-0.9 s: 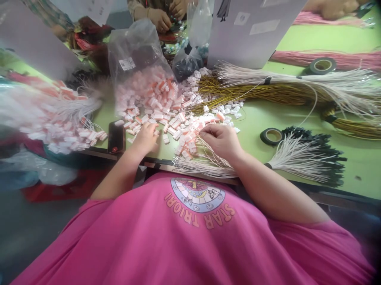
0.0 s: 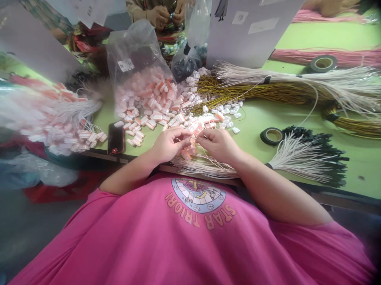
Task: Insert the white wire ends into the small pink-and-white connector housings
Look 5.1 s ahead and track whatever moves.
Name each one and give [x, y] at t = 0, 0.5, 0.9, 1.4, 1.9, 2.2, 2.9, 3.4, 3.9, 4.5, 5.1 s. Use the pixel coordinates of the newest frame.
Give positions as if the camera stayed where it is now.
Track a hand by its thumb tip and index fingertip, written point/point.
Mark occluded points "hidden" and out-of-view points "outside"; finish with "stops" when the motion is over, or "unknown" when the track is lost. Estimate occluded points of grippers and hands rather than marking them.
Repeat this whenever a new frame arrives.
white wire bundle with connectors: [211, 163] [210, 163] [211, 159] [211, 161] [209, 164] [210, 164] [216, 160] [219, 158] [223, 160] [223, 159] [211, 145]
pink-and-white connector housing: hidden hidden hidden [181, 147] [185, 141] [187, 142] hidden hidden hidden hidden hidden
left hand: [192, 142]/[192, 136] [186, 138]/[190, 131] [157, 148]/[156, 146] [179, 145]/[181, 146] [187, 144]/[186, 138] [191, 147]/[190, 138] [186, 153]/[190, 149] [191, 147]/[194, 144] unknown
right hand: [199, 140]/[199, 146] [198, 137]/[196, 142] [201, 137]/[201, 138] [200, 139]/[198, 141] [197, 143]/[202, 151] [197, 143]/[198, 150] [209, 131]/[205, 129] [192, 175]/[193, 155] [188, 176]/[192, 172] [189, 171]/[193, 168] [190, 155]/[193, 156]

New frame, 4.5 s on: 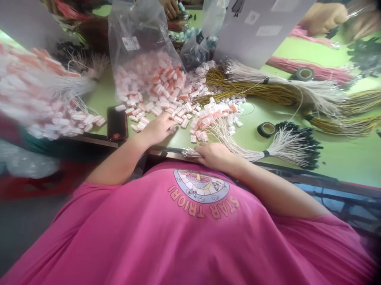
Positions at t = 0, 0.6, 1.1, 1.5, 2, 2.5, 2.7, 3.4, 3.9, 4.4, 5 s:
white wire bundle with connectors: [231, 146] [223, 131] [227, 139] [220, 126] [223, 127] [224, 127] [224, 127] stops
pink-and-white connector housing: hidden [179, 132] [175, 137] [188, 136] [196, 133] [195, 133] [197, 133] hidden hidden hidden hidden
pink-and-white connector housing: hidden hidden hidden hidden hidden hidden hidden hidden [173, 115] [194, 135] [198, 136]
left hand: [174, 130]/[176, 126] [182, 130]/[180, 134] [177, 140]/[179, 134] [190, 139]/[193, 133] [200, 133]/[199, 129] [203, 135]/[198, 133] [204, 135]/[199, 133] [191, 140]/[190, 136] [174, 117]/[173, 118] [199, 136]/[197, 134] [203, 135]/[200, 132]
right hand: [198, 157]/[200, 155] [204, 141]/[205, 142] [202, 151]/[201, 153] [205, 134]/[208, 136] [207, 133]/[206, 135] [208, 134]/[208, 135] [207, 134]/[208, 137] [203, 135]/[204, 136] [209, 135]/[211, 137] [208, 137]/[211, 139] [205, 136]/[211, 141]

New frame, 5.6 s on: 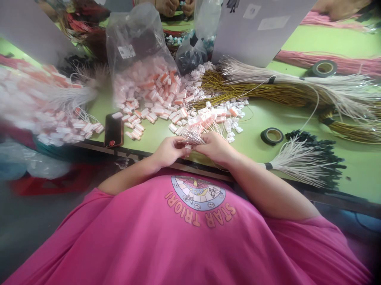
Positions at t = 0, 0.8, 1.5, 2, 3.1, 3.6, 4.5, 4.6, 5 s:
pink-and-white connector housing: hidden hidden [175, 120] [188, 141] [190, 144] hidden hidden hidden hidden
pink-and-white connector housing: hidden hidden hidden hidden hidden [155, 113] [187, 138] stops
left hand: [193, 150]/[193, 147] [193, 150]/[193, 146] [172, 131]/[178, 126] [192, 143]/[193, 139] [194, 146]/[195, 143] [154, 124]/[160, 119] [192, 140]/[192, 135] stops
right hand: [195, 148]/[199, 152] [196, 147]/[192, 149] [200, 143]/[207, 146] [199, 143]/[198, 145] [197, 143]/[194, 146] [195, 141]/[200, 145] [201, 141]/[200, 142] [201, 140]/[203, 142] [201, 140]/[206, 144]

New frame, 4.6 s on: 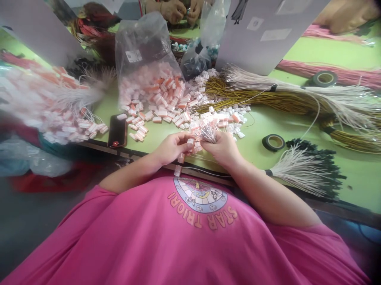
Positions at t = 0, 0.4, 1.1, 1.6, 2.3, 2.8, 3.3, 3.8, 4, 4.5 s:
pink-and-white connector housing: hidden hidden hidden [159, 118] [183, 143] [188, 143] [193, 145] hidden hidden hidden
pink-and-white connector housing: hidden hidden hidden hidden [155, 124] [155, 124] [155, 124] [155, 124] [155, 123] [182, 137]
left hand: [196, 145]/[196, 140] [194, 144]/[195, 140] [198, 148]/[199, 143] [160, 124]/[164, 120] [185, 145]/[183, 142] [194, 147]/[191, 140] [199, 151]/[198, 145] [180, 147]/[182, 142] [155, 125]/[160, 122] [183, 135]/[183, 136]
right hand: [204, 144]/[205, 146] [204, 144]/[208, 147] [201, 143]/[200, 147] [197, 145]/[203, 151] [200, 144]/[201, 147] [200, 141]/[200, 145] [198, 146]/[197, 148] [196, 144]/[195, 145] [197, 143]/[197, 146] [200, 142]/[199, 141]

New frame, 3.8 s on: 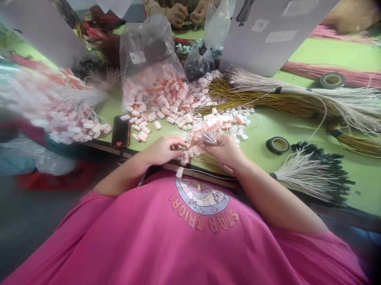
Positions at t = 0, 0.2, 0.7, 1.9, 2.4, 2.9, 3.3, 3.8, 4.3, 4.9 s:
pink-and-white connector housing: [158, 125] [158, 124] [185, 139] [196, 147] hidden hidden hidden hidden hidden hidden
pink-and-white connector housing: hidden hidden hidden hidden hidden [159, 115] [184, 137] [191, 145] [196, 146] hidden
left hand: [182, 149]/[184, 143] [157, 126]/[162, 123] [186, 137]/[186, 137] [198, 150]/[200, 145] [183, 151]/[185, 146] [158, 119]/[160, 118] [183, 140]/[186, 133] [196, 149]/[194, 142] [201, 150]/[199, 145] [178, 142]/[179, 135]
right hand: [199, 146]/[198, 146] [200, 145]/[200, 148] [203, 144]/[201, 142] [200, 147]/[199, 147] [199, 148]/[199, 147] [205, 145]/[211, 151] [203, 146]/[206, 148] [206, 148]/[208, 149] [204, 147]/[206, 150] [200, 146]/[199, 144]

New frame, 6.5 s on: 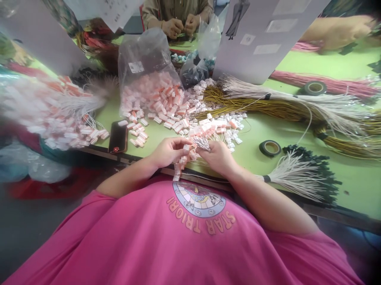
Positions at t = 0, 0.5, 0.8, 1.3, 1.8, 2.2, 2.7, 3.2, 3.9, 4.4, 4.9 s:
pink-and-white connector housing: hidden hidden hidden hidden [156, 115] [190, 148] [191, 149] [192, 150] [189, 155] hidden hidden
pink-and-white connector housing: hidden hidden hidden hidden hidden hidden hidden hidden hidden [161, 120] [189, 144]
left hand: [192, 153]/[191, 146] [193, 155]/[193, 147] [194, 154]/[195, 147] [174, 147]/[179, 141] [156, 118]/[159, 114] [195, 152]/[195, 146] [195, 153]/[196, 147] [196, 155]/[198, 147] [192, 161]/[193, 155] [160, 123]/[160, 123] [187, 147]/[189, 144]
right hand: [198, 149]/[203, 156] [197, 149]/[200, 156] [197, 149]/[200, 155] [196, 151]/[200, 156] [202, 151]/[202, 155] [201, 151]/[202, 155] [203, 153]/[204, 155] [199, 152]/[198, 155] [198, 154]/[199, 157] [199, 150]/[200, 152] [197, 148]/[197, 151]

